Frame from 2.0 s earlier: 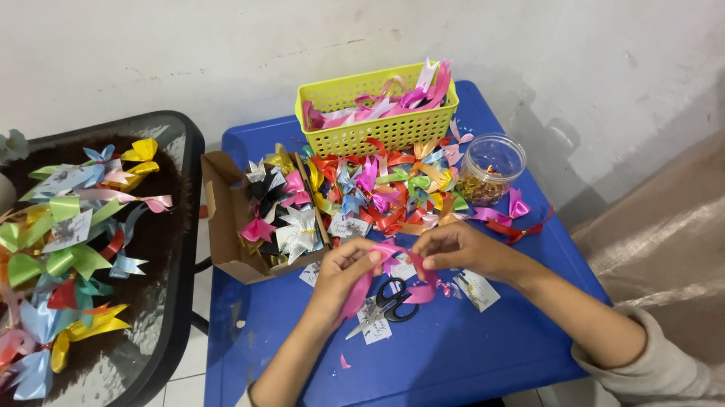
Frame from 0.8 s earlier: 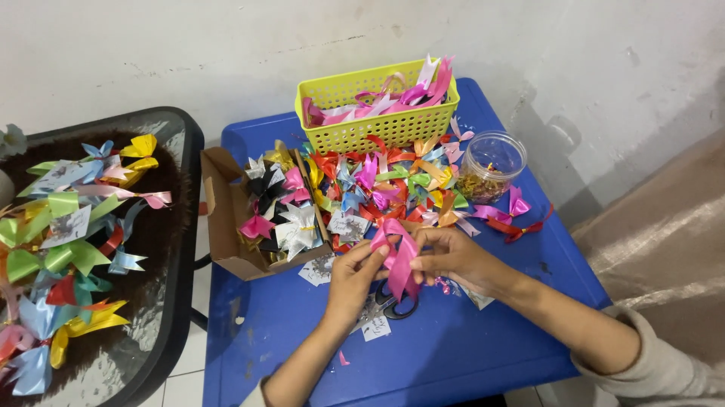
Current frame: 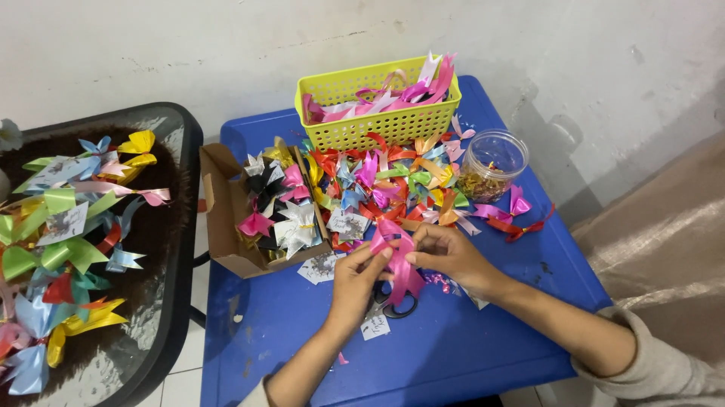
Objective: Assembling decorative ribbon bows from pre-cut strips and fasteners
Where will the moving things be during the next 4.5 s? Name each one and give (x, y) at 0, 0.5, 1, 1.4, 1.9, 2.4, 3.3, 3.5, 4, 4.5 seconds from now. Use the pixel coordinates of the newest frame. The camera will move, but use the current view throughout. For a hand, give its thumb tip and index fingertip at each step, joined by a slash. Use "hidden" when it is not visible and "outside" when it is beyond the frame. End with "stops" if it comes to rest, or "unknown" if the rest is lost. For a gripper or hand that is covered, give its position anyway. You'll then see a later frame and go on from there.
left hand: (391, 251)/(397, 244) (406, 263)/(401, 249) (404, 257)/(394, 236) (405, 266)/(398, 253) (403, 267)/(397, 255) (405, 267)/(399, 260) (401, 264)/(398, 255) (399, 261)/(396, 253) (389, 254)/(391, 251) (392, 256)/(393, 255)
right hand: (408, 261)/(410, 256) (408, 258)/(413, 252) (407, 268)/(404, 244) (408, 268)/(403, 240) (408, 278)/(402, 250) (406, 269)/(405, 251) (411, 257)/(415, 248) stops

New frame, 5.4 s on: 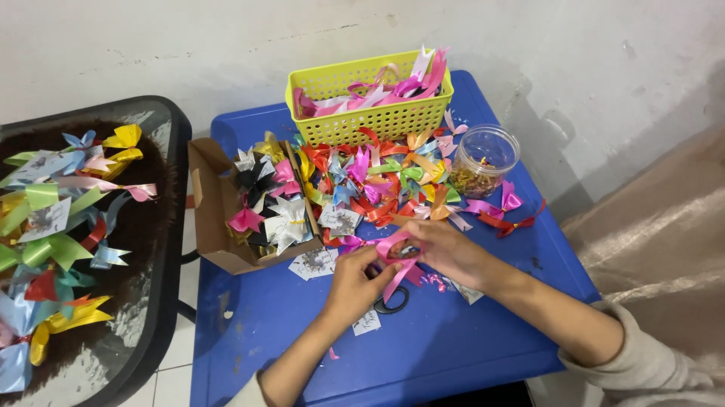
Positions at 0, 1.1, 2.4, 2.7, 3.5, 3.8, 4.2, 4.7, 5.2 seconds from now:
pink satin ribbon strip: (398, 254) (391, 270) (399, 269) (401, 263) (395, 269) (396, 275) (402, 278) (401, 277) (398, 267)
left hand: (400, 269)/(394, 267) (397, 269)/(398, 262) (391, 272)/(398, 261) (396, 265)/(400, 260) (398, 265)/(398, 260) (400, 273)/(401, 266) (398, 275)/(401, 268) (395, 273)/(400, 272) (388, 260)/(393, 257)
right hand: (408, 219)/(394, 240) (398, 266)/(398, 261) (403, 267)/(405, 266) (403, 261)/(407, 261) (403, 268)/(405, 266) (405, 270)/(406, 264) (408, 275)/(409, 268) (408, 269)/(407, 263) (411, 269)/(413, 261)

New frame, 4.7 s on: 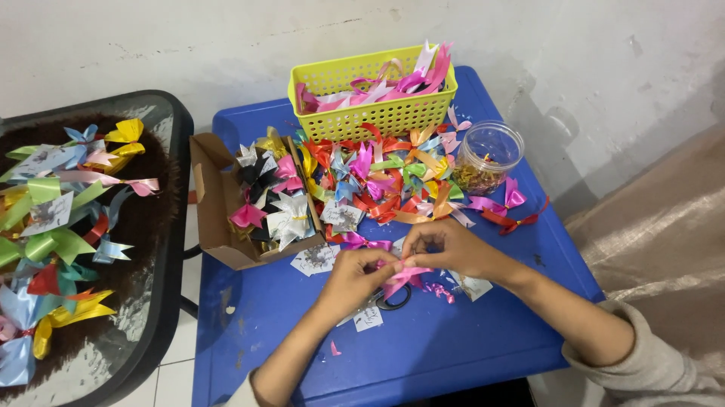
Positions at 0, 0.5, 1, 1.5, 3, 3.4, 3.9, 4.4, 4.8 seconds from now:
pink satin ribbon strip: (401, 275) (398, 265) (399, 260) (399, 262) (402, 269) (394, 253) (394, 251) (395, 249) (389, 245)
left hand: (395, 270)/(400, 270) (388, 258)/(393, 255) (388, 257)/(393, 255) (391, 264)/(395, 260) (393, 272)/(397, 269) (391, 259)/(393, 258) (388, 251)/(391, 250) stops
right hand: (408, 267)/(407, 261) (411, 266)/(413, 258) (410, 253)/(409, 243) (405, 263)/(404, 248) (405, 266)/(399, 249) (404, 264)/(395, 234) (397, 278)/(386, 221) (402, 269)/(386, 214) (404, 247)/(398, 244)

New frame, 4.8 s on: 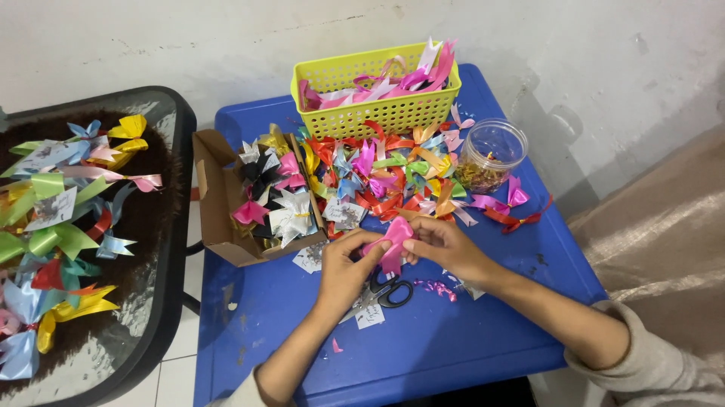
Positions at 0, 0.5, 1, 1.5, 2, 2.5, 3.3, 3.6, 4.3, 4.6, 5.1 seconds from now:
pink satin ribbon strip: (392, 243) (392, 246) (396, 251) (396, 252) (395, 247) (391, 246) (394, 245) (395, 244) (399, 258) stops
gold twist tie: hidden hidden hidden hidden hidden hidden hidden (488, 142) (400, 243) (396, 247) (423, 226)
right hand: (408, 245)/(401, 242) (394, 260)/(396, 252) (399, 251)/(403, 252) (402, 250)/(407, 253) (415, 226)/(412, 222) (489, 142)/(491, 145) (484, 149)/(485, 152) (492, 149)/(491, 142) (397, 248)/(401, 245) (402, 244)/(403, 245) (413, 225)/(423, 224)

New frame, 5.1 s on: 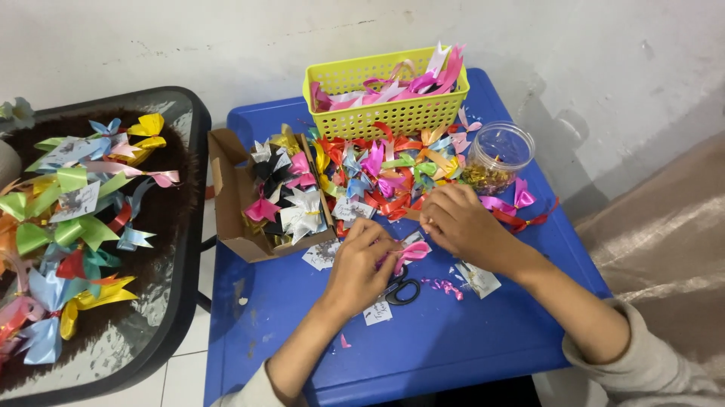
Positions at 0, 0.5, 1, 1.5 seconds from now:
gold twist tie: (431, 225) (457, 206) (418, 230) (410, 237)
right hand: (422, 223)/(431, 222) (443, 206)/(448, 202) (424, 233)/(421, 231) (419, 233)/(416, 230)

